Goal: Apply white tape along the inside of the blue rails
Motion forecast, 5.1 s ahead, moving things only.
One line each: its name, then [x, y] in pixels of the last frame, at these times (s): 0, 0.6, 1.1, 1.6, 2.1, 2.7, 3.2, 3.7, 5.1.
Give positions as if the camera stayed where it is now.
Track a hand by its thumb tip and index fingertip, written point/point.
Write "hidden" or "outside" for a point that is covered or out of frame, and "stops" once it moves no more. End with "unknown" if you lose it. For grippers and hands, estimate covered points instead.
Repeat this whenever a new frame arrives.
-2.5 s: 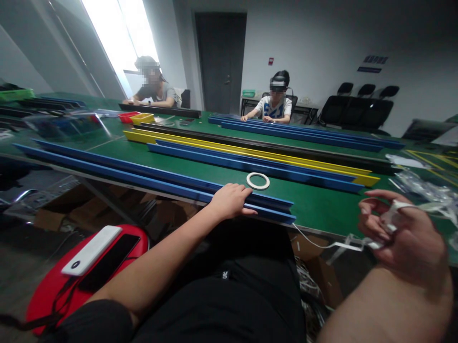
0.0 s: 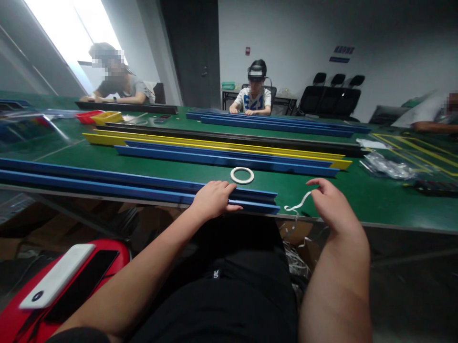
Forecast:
long blue rail: [135, 188] [135, 188] [135, 188] [135, 188] [134, 187] [133, 187] [134, 187] [168, 190] [214, 194]
white tape backing strip: [301, 204] [290, 244] hidden hidden hidden hidden hidden hidden hidden
left hand: [240, 209]/[236, 189] [240, 208]/[235, 189] [240, 208]/[235, 188] [239, 208]/[235, 188] [240, 206]/[234, 189] [239, 206]/[233, 190] [221, 208]/[221, 198] [232, 205]/[228, 201] [253, 209]/[246, 204]
right hand: [314, 192]/[307, 186] [310, 179]/[315, 188] [297, 180]/[298, 187] [248, 188]/[246, 189] [241, 197]/[246, 204] [241, 197]/[246, 202] [247, 195]/[255, 201] [299, 193]/[303, 201] [258, 194]/[265, 204]

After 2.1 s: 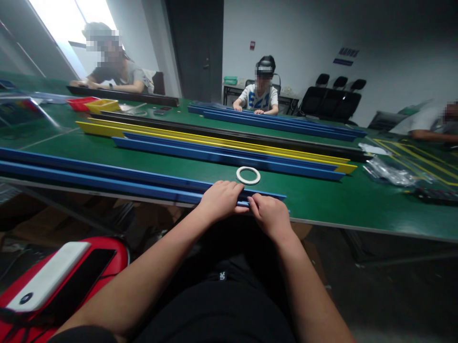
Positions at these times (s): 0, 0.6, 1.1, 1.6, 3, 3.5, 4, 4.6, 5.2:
long blue rail: [137, 185] [136, 185] [135, 184] [173, 189] [221, 195] [255, 204] [278, 207] [299, 208] [304, 208]
left hand: [250, 208]/[242, 191] [248, 208]/[242, 191] [230, 210]/[229, 199] [241, 207]/[236, 202] [262, 212]/[254, 206] [238, 212]/[233, 204] [266, 212]/[259, 207] [242, 208]/[229, 203] [252, 208]/[239, 202]
right hand: [251, 200]/[255, 206] [251, 200]/[255, 205] [257, 197]/[264, 203] [309, 198]/[312, 205] [269, 197]/[274, 207] [306, 203]/[311, 213] [273, 201]/[277, 209] [288, 197]/[290, 206] [258, 188]/[262, 193]

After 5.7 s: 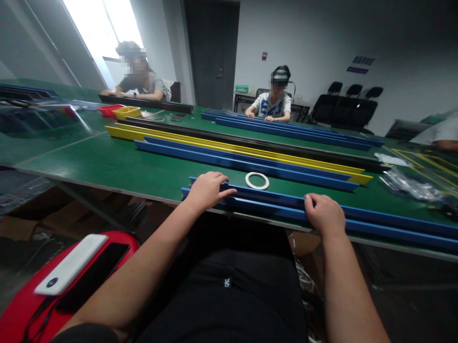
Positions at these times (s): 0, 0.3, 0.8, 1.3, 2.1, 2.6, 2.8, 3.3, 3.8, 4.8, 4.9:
long blue rail: [329, 217] [333, 216] [332, 216] [343, 219] [323, 204] stops
left hand: [236, 192]/[229, 183] [212, 170]/[207, 176] [210, 167]/[208, 180] [234, 174]/[232, 185] [219, 165]/[229, 174] [220, 166]/[228, 175] [221, 166]/[229, 176] [225, 163]/[231, 174] [241, 170]/[243, 171] [240, 173]/[243, 175] [240, 173]/[242, 175]
right hand: [308, 197]/[306, 200] [309, 195]/[309, 200] [272, 192]/[275, 196] [301, 196]/[300, 199] [268, 189]/[265, 185] [260, 184]/[260, 182] [262, 185]/[262, 182] stops

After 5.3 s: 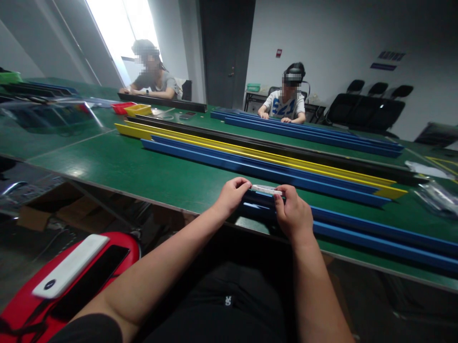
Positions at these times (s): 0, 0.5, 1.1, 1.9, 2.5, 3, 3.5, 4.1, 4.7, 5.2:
white tape roll: [267, 191] [268, 189] [267, 188] [268, 190] [269, 190] [269, 191] [273, 191] [284, 199] [305, 209] [301, 207]
left hand: [251, 184]/[252, 187] [251, 182]/[248, 187] [253, 183]/[247, 186] [253, 185]/[249, 184] [252, 183]/[248, 185] [252, 184]/[247, 175] [251, 184]/[249, 184] [242, 189]/[240, 187] [237, 195]/[242, 186] [236, 194]/[240, 187]
right hand: [277, 195]/[278, 191] [277, 195]/[279, 191] [276, 193]/[279, 191] [275, 193]/[279, 191] [276, 194]/[279, 189] [276, 193]/[279, 191] [276, 194]/[280, 191] [274, 204]/[278, 201] [293, 207]/[298, 205] [289, 205]/[294, 205]

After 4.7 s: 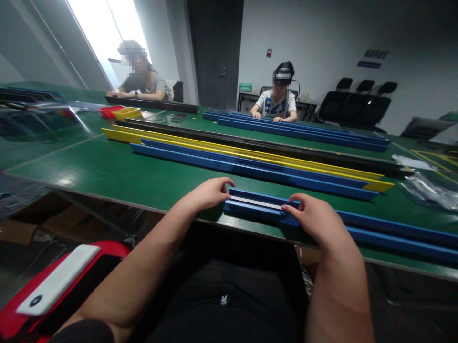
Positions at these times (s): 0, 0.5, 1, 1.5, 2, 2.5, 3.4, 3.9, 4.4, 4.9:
white tape roll: [294, 207] [290, 205] [291, 206] [290, 205] [290, 206] [288, 204] [287, 205] [286, 204] stops
left hand: [230, 196]/[234, 187] [228, 195]/[233, 188] [227, 196]/[231, 193] [228, 196]/[227, 195] [232, 197]/[231, 194] [232, 197]/[230, 194] [240, 198]/[240, 196] [251, 200]/[250, 197] [260, 203]/[257, 199] [259, 202]/[258, 198]

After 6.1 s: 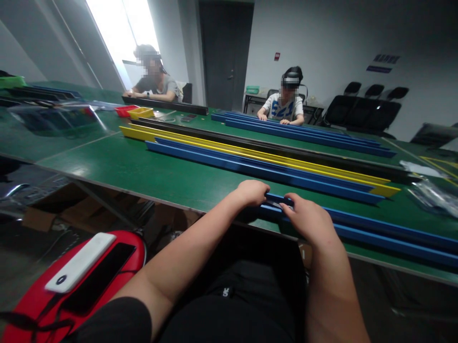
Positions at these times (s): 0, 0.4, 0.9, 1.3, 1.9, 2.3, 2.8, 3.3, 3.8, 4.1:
white tape roll: [290, 204] [291, 205] [293, 208] [281, 209] [300, 208] [315, 211] [336, 215] [337, 218] [340, 222] hidden
left hand: [266, 200]/[266, 197] [266, 200]/[266, 197] [266, 199]/[265, 197] [238, 198]/[239, 195] [230, 197]/[232, 193] [230, 197]/[232, 194] [250, 202]/[249, 199] [286, 214]/[280, 208] [283, 211]/[280, 208] [272, 207]/[269, 205]
right hand: [282, 204]/[286, 199] [283, 205]/[285, 200] [286, 207]/[284, 202] [274, 209]/[271, 204] [291, 211]/[296, 207] [287, 212]/[300, 213] [296, 210]/[297, 210] [299, 209]/[297, 209] [293, 211]/[297, 212] [285, 209]/[287, 209]

